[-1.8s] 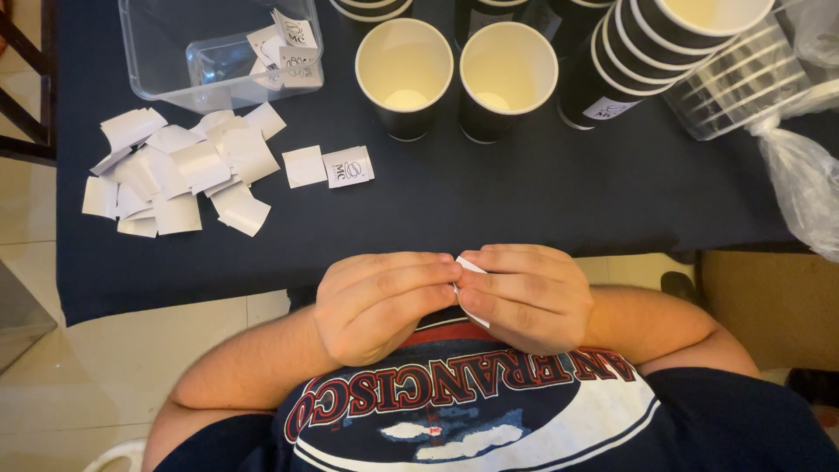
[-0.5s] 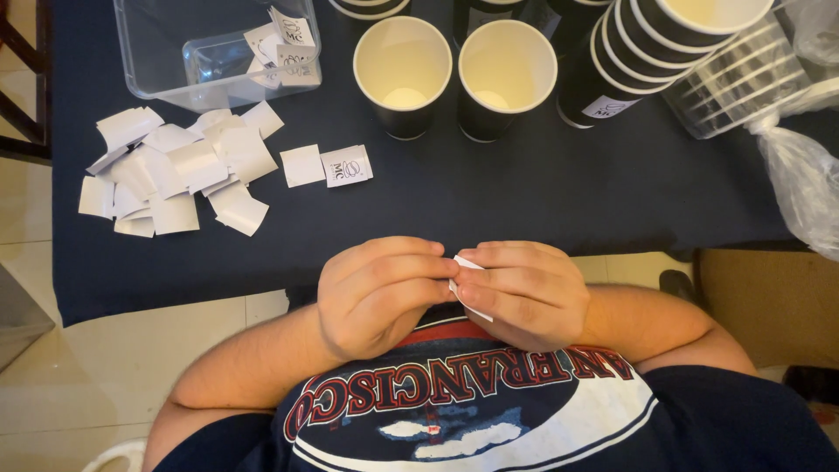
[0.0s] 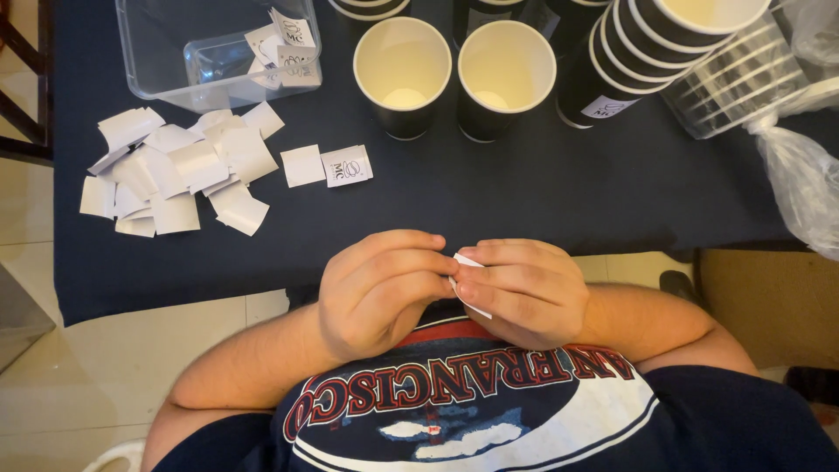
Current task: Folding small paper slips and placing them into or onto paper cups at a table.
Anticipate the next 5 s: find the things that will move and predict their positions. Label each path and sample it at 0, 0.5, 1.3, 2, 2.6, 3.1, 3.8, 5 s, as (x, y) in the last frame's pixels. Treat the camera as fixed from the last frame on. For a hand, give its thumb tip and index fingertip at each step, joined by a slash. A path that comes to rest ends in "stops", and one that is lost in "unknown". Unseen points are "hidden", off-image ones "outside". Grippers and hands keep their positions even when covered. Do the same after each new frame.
black paper cup: (505, 79) (505, 79) (505, 79) (505, 79) (505, 79) (505, 79) (478, 174) (410, 229)
white MC logo sticker: (468, 283) (469, 279) (467, 277) (463, 272) (458, 265) (523, 194) (556, 185) (459, 260)
white sticker backing paper: hidden hidden hidden hidden (449, 282) (370, 230) (263, 160) (263, 160)
left hand: (450, 277)/(452, 280) (453, 280)/(453, 280) (447, 279)/(454, 277) (454, 272)/(445, 269) (449, 253)/(440, 253) (272, 183)/(268, 191) (454, 238)/(423, 168) (341, 211)/(441, 188)
right hand: (466, 299)/(458, 293) (468, 294)/(459, 288) (466, 288)/(457, 284) (467, 287)/(454, 279) (457, 266)/(461, 258) (543, 185)/(558, 180) (579, 172)/(562, 167) (457, 262)/(487, 259)

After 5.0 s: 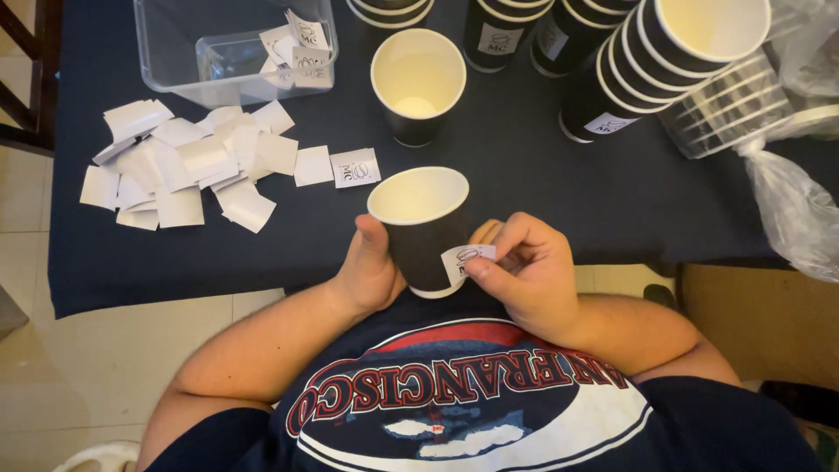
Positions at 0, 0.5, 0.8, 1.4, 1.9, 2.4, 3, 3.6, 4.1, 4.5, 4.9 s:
black paper cup: (423, 229) (426, 224) (425, 224) (423, 228) (434, 238) (477, 258) outside (741, 12) stops
white MC logo sticker: (467, 262) (457, 252) (459, 247) (459, 253) (461, 271) (578, 173) (760, 22) hidden hidden hidden hidden
white MC logo sticker: (355, 168) (355, 168) (355, 168) (355, 168) (355, 168) (355, 168) (359, 166) (363, 164) (453, 222) (465, 223) (469, 235)
left hand: (354, 209)/(451, 191) (366, 209)/(457, 187) (366, 219)/(445, 178) (396, 266)/(441, 193) (417, 299)/(461, 210) (426, 324)/(474, 217) (426, 147)/(410, 77) (362, 176)/(352, 175) (428, 217)/(454, 221) (453, 217)/(449, 221) (448, 218)/(452, 220)
right hand: (465, 264)/(494, 262) (458, 257)/(485, 259) (455, 255)/(483, 257) (454, 260)/(493, 224) (444, 286)/(487, 216) (478, 312)/(483, 202) (805, 12)/outside (660, 173)/(783, 118) (438, 232)/(435, 223) (458, 225)/(456, 216) (457, 234)/(458, 229)

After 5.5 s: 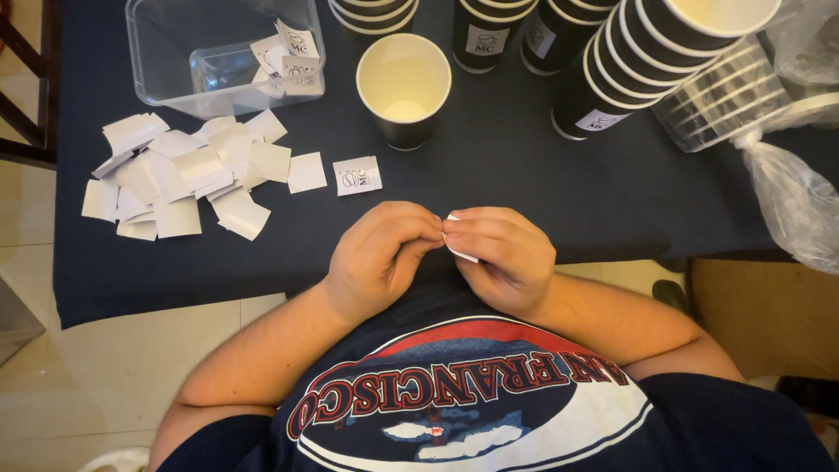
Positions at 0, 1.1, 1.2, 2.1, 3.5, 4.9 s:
white MC logo sticker: (456, 240) (455, 245) (455, 246) (448, 255) (450, 255) (434, 273)
left hand: (437, 226)/(440, 228) (425, 232)/(440, 242) (426, 233)/(440, 243) (430, 245)/(435, 251) (437, 242)/(437, 247) (433, 252)/(428, 256)
right hand: (452, 244)/(446, 240) (451, 251)/(442, 248) (451, 252)/(442, 249) (446, 260)/(438, 260) (449, 254)/(443, 257) (436, 262)/(437, 255)

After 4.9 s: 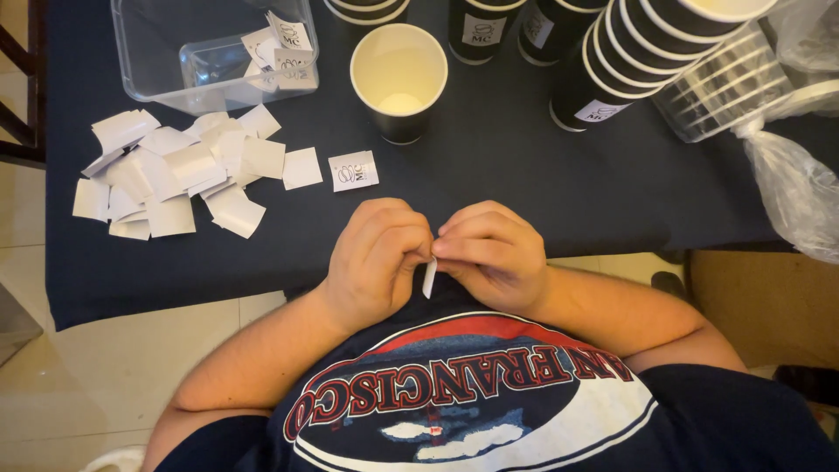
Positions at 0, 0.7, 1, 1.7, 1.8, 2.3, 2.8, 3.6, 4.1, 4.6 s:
black paper cup: (400, 81) (400, 81) (400, 81) (400, 81) (400, 81) (479, 129) (504, 93) (438, 192) (446, 184) (445, 186)
white MC logo sticker: (431, 269) (430, 273) (439, 266) (511, 168) (515, 166) (474, 233) (523, 175) (478, 222) stops
white sticker backing paper: hidden hidden (434, 282) (289, 159) stops
left hand: (430, 248)/(426, 252) (439, 256)/(434, 258) (425, 258)/(423, 254) (296, 146)/(284, 112) (373, 163)/(320, 88) (430, 194)/(413, 122) (486, 151)/(446, 82) (450, 257)/(448, 184) (456, 249)/(451, 179) (456, 254)/(446, 174)
right hand: (434, 258)/(435, 250) (434, 254)/(435, 261) (441, 254)/(443, 263) (515, 169)/(514, 162) (520, 171)/(522, 165) (481, 213)/(478, 215) (534, 173)/(534, 174) (482, 223)/(489, 221) (480, 221)/(489, 218) (475, 223)/(485, 222)

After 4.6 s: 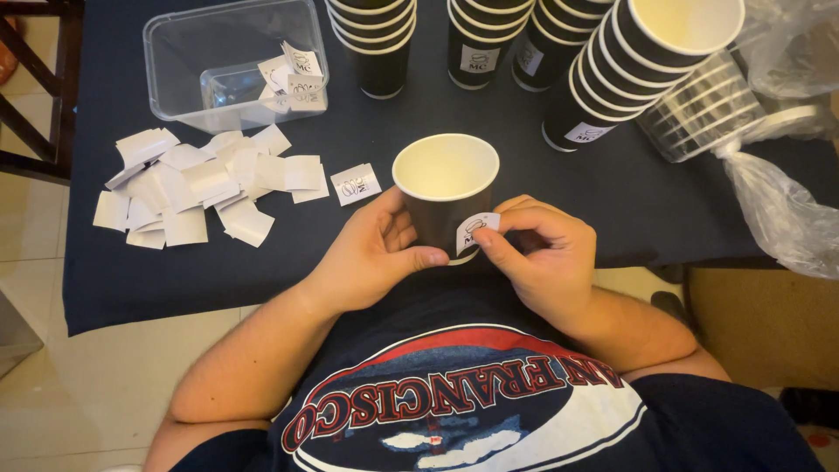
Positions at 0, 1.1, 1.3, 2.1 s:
black paper cup: (447, 195) (474, 211) (474, 206) (487, 174)
white MC logo sticker: (476, 232) (504, 231) (503, 227) hidden
left hand: (457, 261)/(448, 187) (322, 324)/(331, 322) (303, 319)/(318, 293) (360, 350)/(363, 340)
right hand: (474, 232)/(484, 231) (487, 238)/(478, 181) (488, 230)/(480, 176) (470, 223)/(509, 140)

